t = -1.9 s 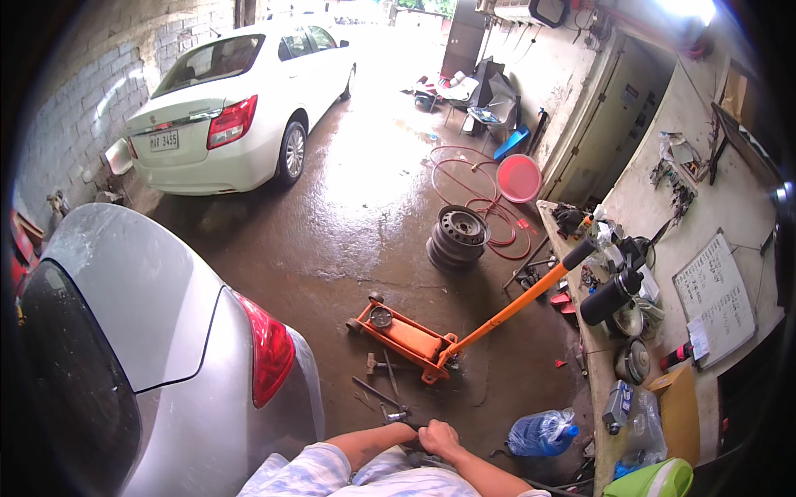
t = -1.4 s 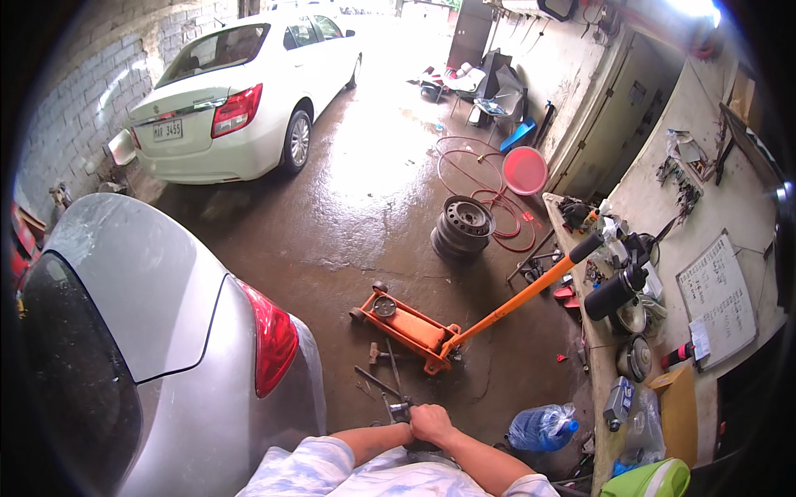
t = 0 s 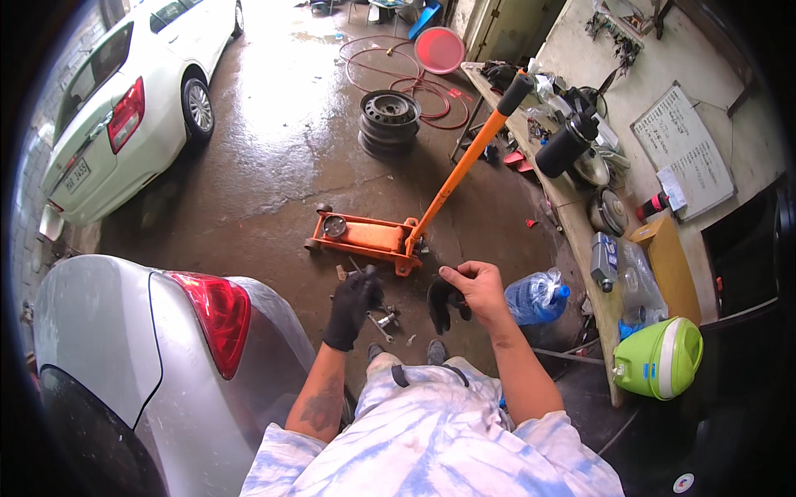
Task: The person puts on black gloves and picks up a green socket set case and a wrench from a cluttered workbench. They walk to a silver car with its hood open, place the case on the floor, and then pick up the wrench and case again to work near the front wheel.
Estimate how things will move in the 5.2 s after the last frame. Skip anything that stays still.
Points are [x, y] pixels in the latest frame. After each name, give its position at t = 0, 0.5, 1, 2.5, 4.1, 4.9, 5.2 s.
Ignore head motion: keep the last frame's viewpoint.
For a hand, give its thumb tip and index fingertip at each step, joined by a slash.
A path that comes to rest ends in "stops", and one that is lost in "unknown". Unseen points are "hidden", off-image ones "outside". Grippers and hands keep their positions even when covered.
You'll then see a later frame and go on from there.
left hand: [378, 282]/[384, 284] [418, 300]/[419, 286] [416, 329]/[414, 317] [411, 326]/[414, 322] [432, 309]/[433, 314] [404, 330]/[401, 329] [397, 326]/[397, 324]
right hand: [443, 270]/[447, 278] [421, 270]/[417, 282] [417, 314]/[418, 305] [409, 288]/[399, 288] [400, 259]/[396, 268] [381, 307]/[377, 305] [375, 308]/[373, 305]

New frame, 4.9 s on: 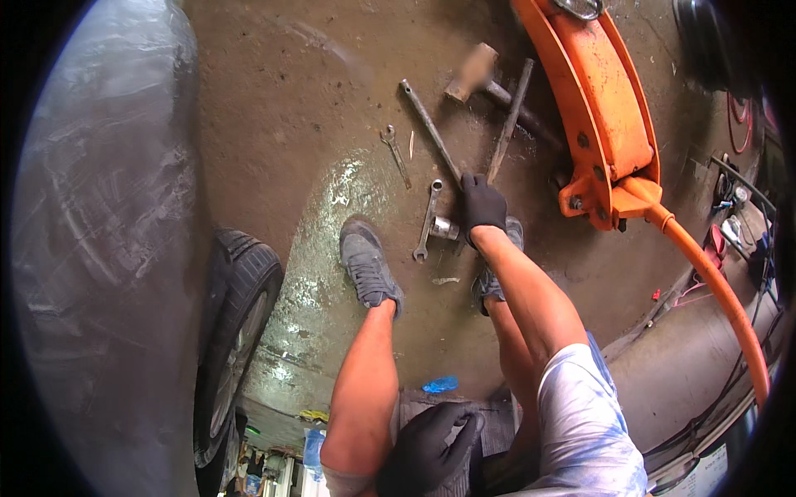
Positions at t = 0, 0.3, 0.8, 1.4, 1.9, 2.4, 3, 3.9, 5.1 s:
long steel breaker bar: [442, 147] [440, 141] [520, 150] [762, 360] hidden hidden outside outside hidden
left hand: [477, 427]/[475, 407] [477, 419]/[481, 403] [473, 395]/[469, 389] unknown
right hand: [470, 194]/[468, 181] [458, 182]/[461, 171] [471, 193]/[470, 192] [672, 389]/[660, 382] outside outside outside outside [266, 478]/[264, 474]

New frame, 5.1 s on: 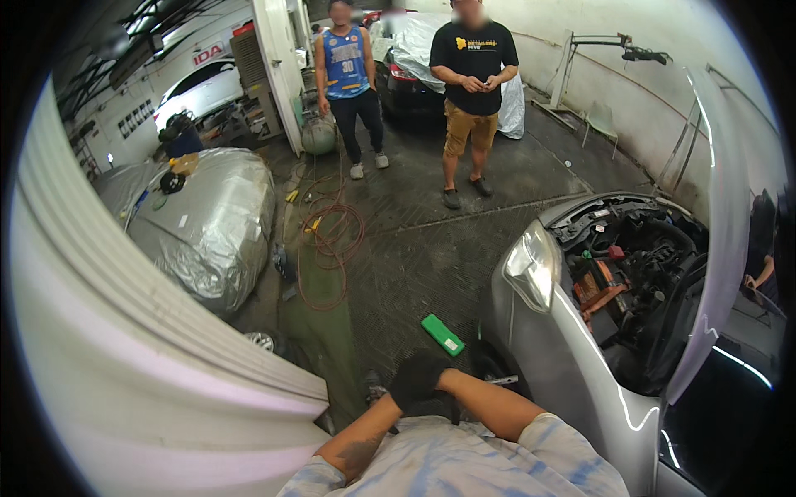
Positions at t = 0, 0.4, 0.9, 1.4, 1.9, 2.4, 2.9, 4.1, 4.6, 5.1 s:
long steel breaker bar: hidden [421, 287] [432, 246] [397, 283] [408, 280] [409, 284] [411, 289] [410, 295] [404, 293] [417, 256]
green plastic socket set case: [443, 334] [443, 334] [443, 334] [443, 334] [441, 340] [442, 340] [440, 344] [445, 306] [426, 276] [438, 252]
left hand: [442, 376]/[443, 365] [417, 305]/[419, 299] [416, 264]/[418, 245] [401, 290]/[403, 293] [415, 288]/[412, 295] [414, 291]/[412, 297] [415, 294]/[413, 300] [413, 299]/[413, 303] [404, 282]/[409, 290] [426, 265]/[425, 267]
right hand: [408, 372]/[415, 375] [418, 278]/[423, 292] [444, 231]/[433, 236] [432, 345]/[432, 348] [459, 351]/[459, 354] [459, 351]/[459, 354] [457, 354]/[455, 359] [445, 311]/[453, 316] [421, 271]/[437, 274] [455, 257]/[450, 265]

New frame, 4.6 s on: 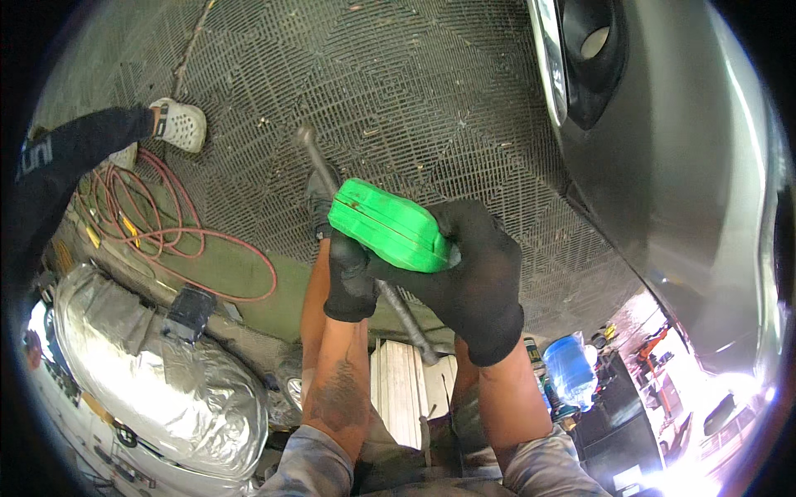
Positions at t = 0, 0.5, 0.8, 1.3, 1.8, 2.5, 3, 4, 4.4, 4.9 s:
long steel breaker bar: [361, 248] [323, 298] [350, 302] [327, 395] [187, 320] [130, 331] [163, 319] [343, 299] [346, 295] [316, 279]
green plastic socket set case: [389, 227] [462, 319] [477, 324] [496, 365] [323, 288] [183, 223] [202, 264] [438, 303] [438, 333] [452, 362]
left hand: [328, 230]/[353, 217] [427, 347]/[391, 278] [441, 325]/[408, 289] [482, 399]/[395, 314] [377, 392]/[272, 269] [193, 400]/[142, 269] [136, 354]/[148, 263] [320, 296]/[355, 247] [321, 315]/[366, 238] [368, 358]/[384, 230]
right hand: [382, 269]/[435, 223] [607, 322]/[546, 288] [631, 324]/[556, 298] [685, 332]/[635, 326] unknown

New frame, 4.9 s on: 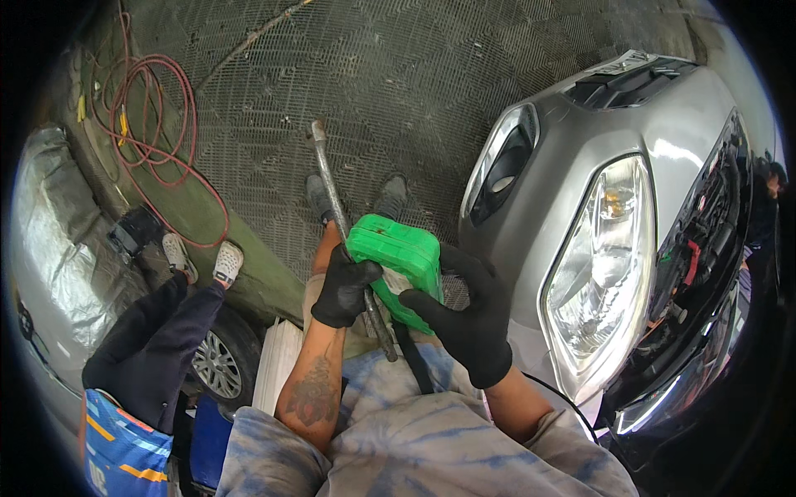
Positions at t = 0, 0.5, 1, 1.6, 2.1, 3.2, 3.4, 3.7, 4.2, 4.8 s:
long steel breaker bar: [347, 236] [349, 243] [344, 228] [340, 239] [355, 238] [140, 433] hidden [643, 492] outside [511, 490]
green plastic socket set case: [396, 263] [414, 259] [394, 262] [415, 246] [422, 245] [423, 442] outside outside outside [501, 491]
left hand: [365, 264]/[372, 231] [382, 271]/[386, 236] [351, 247]/[364, 229] [385, 247]/[380, 233] [407, 233]/[398, 227] [420, 464]/[476, 344] unknown
right hand: [410, 298]/[439, 259] [423, 290]/[454, 261] [401, 299]/[442, 258] [474, 229]/[468, 230] [474, 210]/[462, 211] [505, 370]/[500, 348] [497, 462]/[487, 434] [477, 485]/[481, 449] [447, 488]/[464, 477] [479, 484]/[486, 477]

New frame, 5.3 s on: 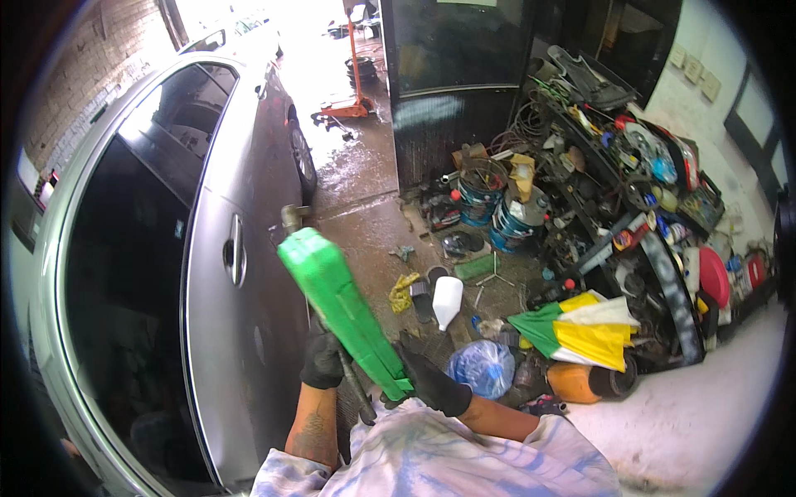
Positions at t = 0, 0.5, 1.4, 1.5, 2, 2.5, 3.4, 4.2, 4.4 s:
long steel breaker bar: [330, 335] [243, 153] [303, 68] [301, 66] [315, 86] [329, 132] [328, 130] [327, 117] [327, 115]
green plastic socket set case: [345, 313] [244, 148] [305, 63] [306, 61] [321, 83] [335, 128] [330, 129] [331, 115] [330, 113]
small rusty open-end wrench: hidden hidden hidden hidden hidden [321, 138] [328, 120] [328, 101] [328, 101]
left hand: [330, 330]/[343, 294] [242, 148]/[251, 136] [297, 63]/[306, 63] [298, 61]/[306, 62] [313, 84]/[322, 87] [330, 128]/[336, 130] [328, 128]/[334, 128] [326, 113]/[335, 116] [325, 112]/[334, 113]
right hand: [397, 350]/[375, 357] [377, 208]/[379, 211] [341, 97]/[344, 103] [344, 94]/[347, 99] [345, 96]/[347, 100] [338, 130]/[334, 132] [334, 118]/[331, 121] [334, 99]/[333, 100] [333, 99]/[333, 101]

